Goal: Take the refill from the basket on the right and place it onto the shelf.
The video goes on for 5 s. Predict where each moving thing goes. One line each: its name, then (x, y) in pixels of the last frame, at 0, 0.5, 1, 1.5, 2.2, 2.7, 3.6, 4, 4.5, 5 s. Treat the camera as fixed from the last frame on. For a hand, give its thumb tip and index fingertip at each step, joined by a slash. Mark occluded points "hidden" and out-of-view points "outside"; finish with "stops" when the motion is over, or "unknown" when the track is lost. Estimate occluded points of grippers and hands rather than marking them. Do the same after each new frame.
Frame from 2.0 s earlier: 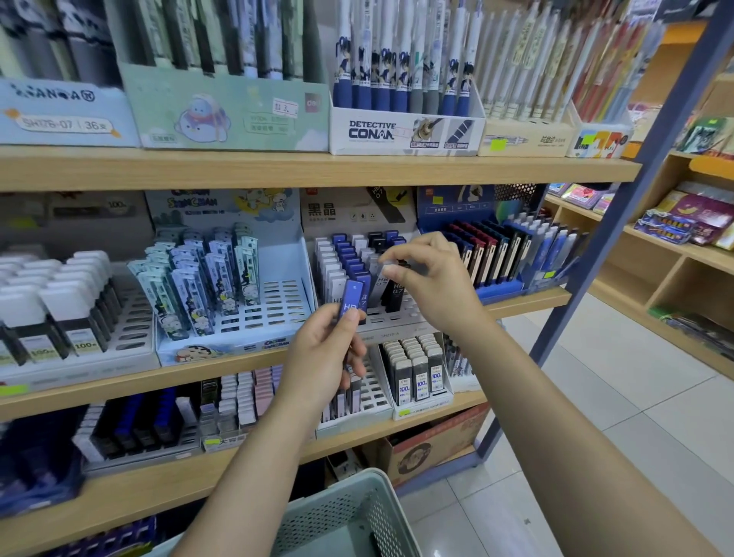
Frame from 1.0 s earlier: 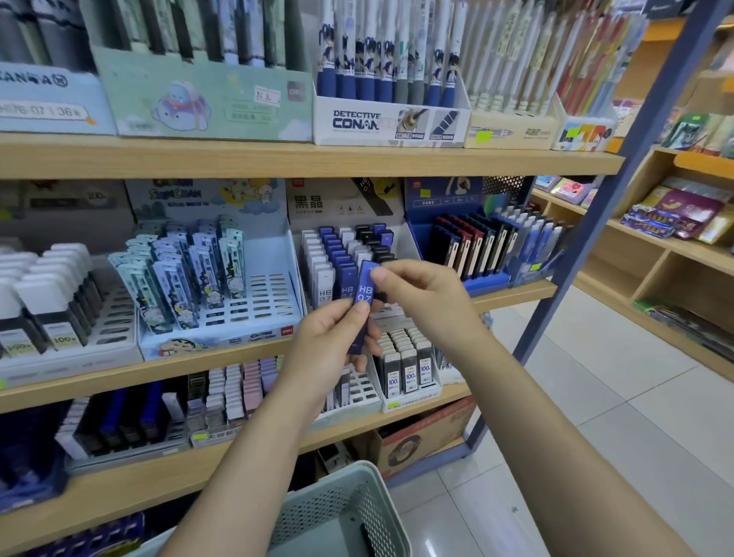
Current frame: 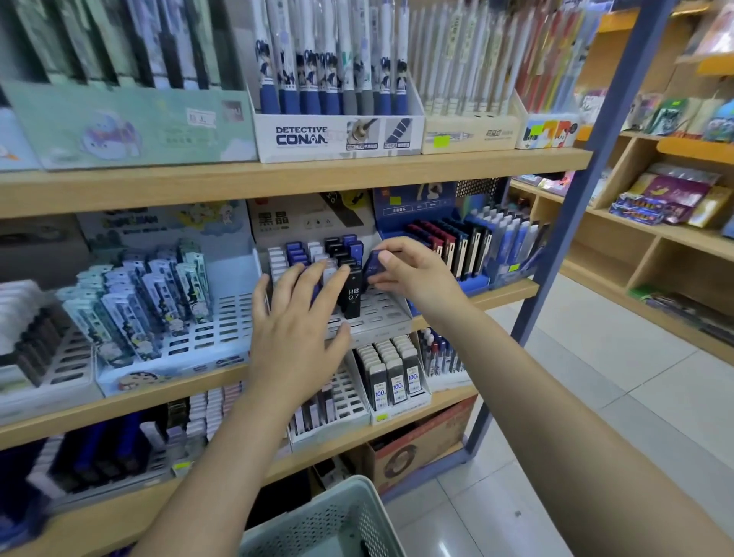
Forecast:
blue lead refill case: (374, 265) (360, 254) (360, 261) (360, 261) hidden hidden hidden hidden hidden hidden
left hand: (342, 319)/(338, 267) (341, 319)/(337, 267) (356, 336)/(337, 264) (347, 330)/(333, 272) outside outside outside outside outside outside
right hand: (383, 254)/(372, 254) (365, 248)/(355, 243) (387, 300)/(384, 286) (395, 334)/(398, 316) outside/(328, 521) outside/(349, 528) outside outside outside outside

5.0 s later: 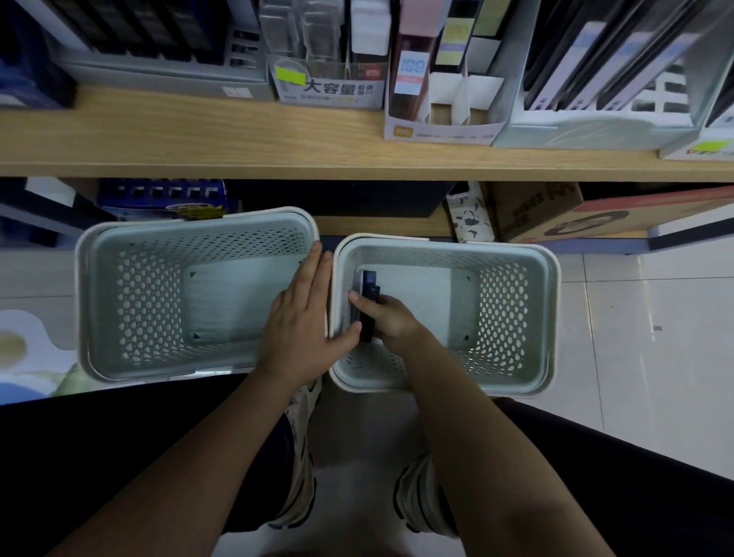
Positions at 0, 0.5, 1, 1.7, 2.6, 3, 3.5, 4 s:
translucent gray lead refill case: hidden hidden (355, 324) (401, 315) hidden hidden hidden hidden
blue lead refill case: (368, 299) (362, 313) (368, 316) (418, 305) hidden hidden hidden hidden
left hand: (358, 322)/(324, 252) (348, 311)/(329, 256) (342, 303)/(328, 259) (374, 298)/(342, 249) unknown
right hand: (340, 293)/(345, 299) (347, 294)/(345, 300) (348, 299)/(346, 298) (392, 275)/(397, 280) unknown

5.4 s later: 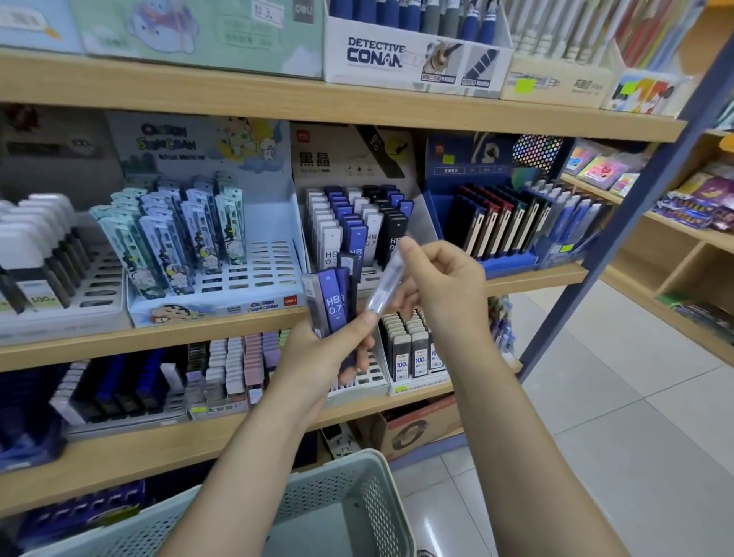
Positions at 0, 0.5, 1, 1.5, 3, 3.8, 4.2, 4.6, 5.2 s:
translucent gray lead refill case: (387, 284) (390, 292) (391, 248) (383, 245) (377, 245) (377, 245) (377, 245) (377, 245) hidden
translucent gray lead refill case: (314, 306) (312, 307) (317, 306) (319, 306) (388, 291) (372, 295) (398, 259) (392, 254) (378, 253)
blue lead refill case: (344, 293) (342, 295) hidden hidden (338, 308) (325, 305) (328, 300) (345, 298) (351, 292)
blue lead refill case: (334, 303) (331, 307) (337, 306) (338, 306) (315, 314) (301, 312) (306, 307) (323, 308) (330, 298)
black lead refill case: (350, 280) (350, 285) (346, 283) (347, 284) (323, 276) (307, 275) (310, 267) (328, 267) (328, 259)
left hand: (371, 317)/(368, 326) (374, 328)/(371, 332) (370, 323)/(367, 325) (368, 325)/(365, 326) (365, 337)/(350, 335) (348, 312)/(348, 328) (353, 310)/(345, 322) (363, 316)/(358, 329) (363, 312)/(366, 312)
right hand: (404, 244)/(401, 268) (403, 248)/(382, 265) (413, 227)/(394, 234) (395, 214)/(391, 212) (395, 259)/(399, 273) (394, 263)/(375, 270) (433, 235)/(408, 239) (416, 231)/(394, 238) (392, 232)/(383, 218)

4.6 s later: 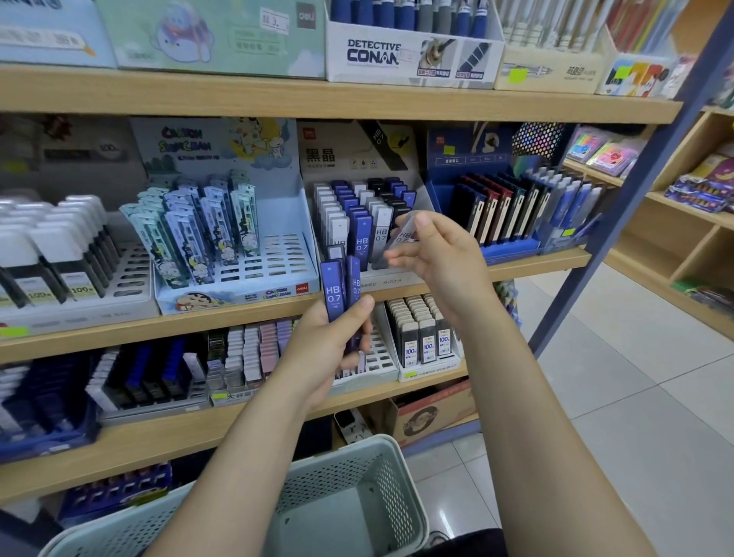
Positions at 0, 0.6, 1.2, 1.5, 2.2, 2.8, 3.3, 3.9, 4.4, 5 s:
blue lead refill case: (353, 284) (358, 279) (410, 267) (449, 227) (414, 218) (419, 202) (416, 214) (416, 214) hidden hidden
blue lead refill case: hidden hidden (354, 282) (372, 262) (380, 247) (388, 247) (401, 273) (448, 218) (422, 218) (420, 218)
blue lead refill case: (333, 293) (339, 284) (338, 287) (354, 266) (364, 255) (370, 254) (376, 277) (361, 267) stops
black lead refill case: (336, 255) (336, 247) (357, 250) (378, 242) (397, 239) (411, 241) (423, 265) (382, 258) (389, 253) (393, 247)
left hand: (370, 300)/(366, 312) (370, 295)/(373, 296) (378, 293)/(386, 307) (390, 277)/(399, 278) (397, 262)/(396, 266) (405, 265)/(394, 279) (410, 291)/(399, 313) (386, 274)/(388, 292) (390, 268)/(392, 283) (394, 265)/(398, 280)
right hand: (418, 218)/(397, 226) (395, 221)/(387, 207) (423, 237)/(415, 252) (482, 205)/(465, 205) (425, 194)/(417, 190) (428, 191)/(418, 198) (399, 259)/(402, 264) (474, 198)/(457, 196) (426, 202)/(411, 204) (435, 195)/(437, 194)

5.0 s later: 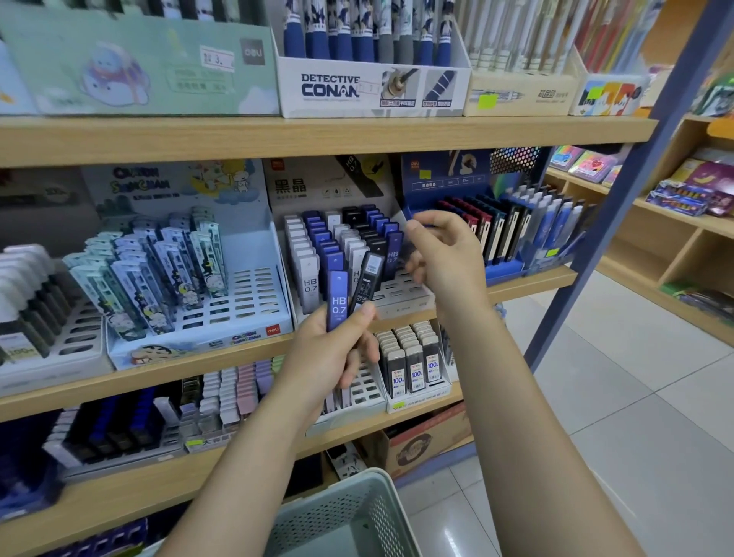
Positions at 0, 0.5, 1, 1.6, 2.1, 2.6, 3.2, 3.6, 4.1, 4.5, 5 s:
blue lead refill case: (337, 302) (379, 323) (374, 326) (424, 255) (404, 258) (395, 259) (395, 248) stops
black lead refill case: (367, 283) (356, 286) (345, 290) (368, 301) (364, 297) (366, 290) (402, 292) (393, 273) (395, 272) (382, 273) (381, 272)
left hand: (368, 303)/(374, 317) (394, 323)/(390, 351) (357, 302)/(368, 311) (374, 317)/(378, 335) (362, 310)/(377, 332) (363, 311)/(385, 315) (379, 315)/(383, 310) (353, 292)/(347, 278) (359, 311)/(324, 241) (349, 312)/(323, 238) (350, 309)/(324, 237)
right hand: (410, 225)/(412, 223) (362, 293)/(372, 296) (376, 308)/(362, 310) (435, 239)/(436, 256) (416, 232)/(400, 255) (400, 234)/(410, 239) (408, 279)/(392, 282) (432, 241)/(402, 254) (419, 235)/(395, 258) (388, 238)/(378, 260) (390, 235)/(386, 260)

